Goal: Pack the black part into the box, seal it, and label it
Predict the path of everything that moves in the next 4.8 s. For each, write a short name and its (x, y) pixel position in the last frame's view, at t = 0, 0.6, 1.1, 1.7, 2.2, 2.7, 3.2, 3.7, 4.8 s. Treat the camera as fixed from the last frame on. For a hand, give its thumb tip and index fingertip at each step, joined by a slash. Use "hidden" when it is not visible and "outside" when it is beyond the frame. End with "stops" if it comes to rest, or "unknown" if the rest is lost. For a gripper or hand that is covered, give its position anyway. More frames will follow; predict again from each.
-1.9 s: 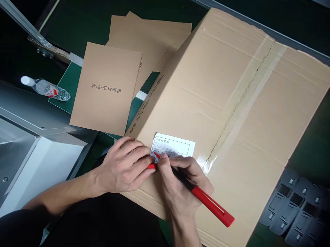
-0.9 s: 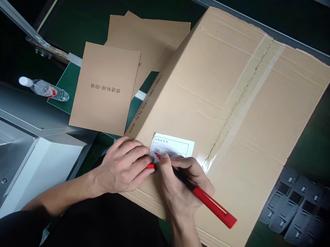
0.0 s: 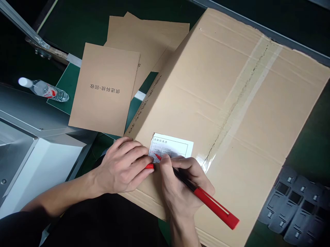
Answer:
red and black marker pen: (197, 191) (199, 194) (199, 193) (202, 195) (201, 192) (201, 192) (201, 192) (205, 195) (207, 197)
right hand: (162, 153)/(165, 165) (164, 154)/(168, 166) (164, 154)/(167, 167) (166, 154)/(171, 168) (165, 154)/(169, 166) (165, 153)/(168, 165) (166, 153)/(170, 166) (169, 154)/(173, 168) (169, 155)/(176, 170)

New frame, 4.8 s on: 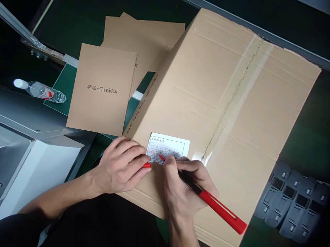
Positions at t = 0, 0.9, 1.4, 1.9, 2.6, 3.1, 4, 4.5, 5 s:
red and black marker pen: (203, 194) (200, 189) (200, 189) (200, 189) (201, 191) (202, 190) (213, 196) (211, 197) (210, 199)
left hand: (149, 163)/(148, 159) (149, 163)/(148, 159) (149, 163)/(148, 159) (149, 163)/(148, 159) (148, 163)/(148, 159) (149, 163)/(148, 159) (148, 163)/(148, 159) (148, 166)/(148, 162) (153, 172)/(153, 166)
right hand: (166, 154)/(173, 168) (166, 152)/(170, 166) (165, 153)/(170, 165) (165, 152)/(169, 164) (166, 153)/(171, 168) (166, 153)/(170, 166) (176, 153)/(181, 169) (179, 152)/(180, 165) (180, 155)/(180, 167)

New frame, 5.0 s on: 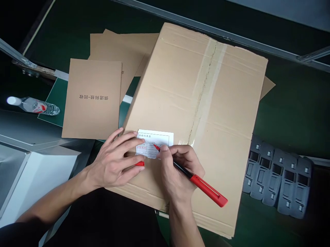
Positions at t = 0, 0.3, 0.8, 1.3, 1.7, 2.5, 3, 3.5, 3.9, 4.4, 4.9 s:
red and black marker pen: (191, 176) (209, 187) (189, 175) (187, 173) (185, 172) (188, 174) (187, 173) (187, 174) (191, 174) (189, 173) (188, 173)
right hand: (163, 143)/(166, 154) (180, 145)/(181, 156) (159, 146)/(164, 159) (158, 146)/(162, 157) (156, 146)/(160, 157) (157, 146)/(162, 157) (157, 146)/(162, 158) (157, 148)/(162, 159) (161, 146)/(165, 158) stops

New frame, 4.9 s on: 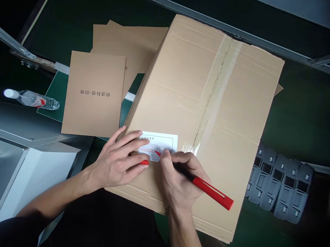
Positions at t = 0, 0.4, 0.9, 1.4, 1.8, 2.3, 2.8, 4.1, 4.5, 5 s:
red and black marker pen: (194, 180) (195, 181) (197, 181) (198, 182) (200, 184) (199, 181) (198, 181) (200, 182) (203, 183) (206, 186)
right hand: (164, 149)/(168, 162) (164, 150)/(169, 163) (165, 149)/(170, 164) (165, 150)/(171, 165) (167, 150)/(172, 165) (167, 149)/(171, 163) (166, 149)/(171, 164) (167, 151)/(171, 164) (170, 149)/(174, 164) (172, 150)/(177, 166)

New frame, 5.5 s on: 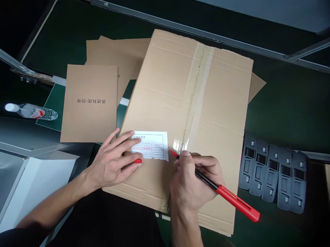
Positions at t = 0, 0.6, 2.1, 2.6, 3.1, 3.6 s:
red and black marker pen: (215, 187) (186, 188) outside (208, 169) (228, 176) (216, 193)
red pen cap: (138, 161) (143, 167) (131, 171) (143, 168) stops
left hand: (139, 160)/(140, 157) (139, 164)/(143, 158) (135, 166)/(133, 166) (142, 166)/(141, 162) stops
right hand: (180, 148)/(184, 162) (148, 161)/(156, 174) (254, 172)/(233, 181) (171, 146)/(175, 156) (184, 144)/(188, 155) (165, 158)/(170, 168)

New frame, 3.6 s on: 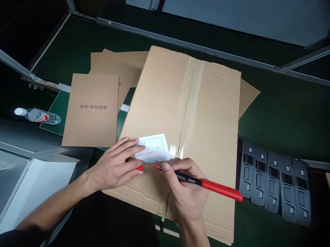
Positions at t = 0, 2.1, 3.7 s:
red and black marker pen: (199, 182) (70, 114) (104, 187)
red pen cap: (140, 168) (71, 111) (105, 174)
white paper label: (152, 149) (168, 167) (168, 167)
left hand: (139, 169)/(140, 164) (81, 107)/(79, 107) (281, 221)/(252, 203)
right hand: (161, 160)/(166, 170) (220, 205)/(225, 194) unknown

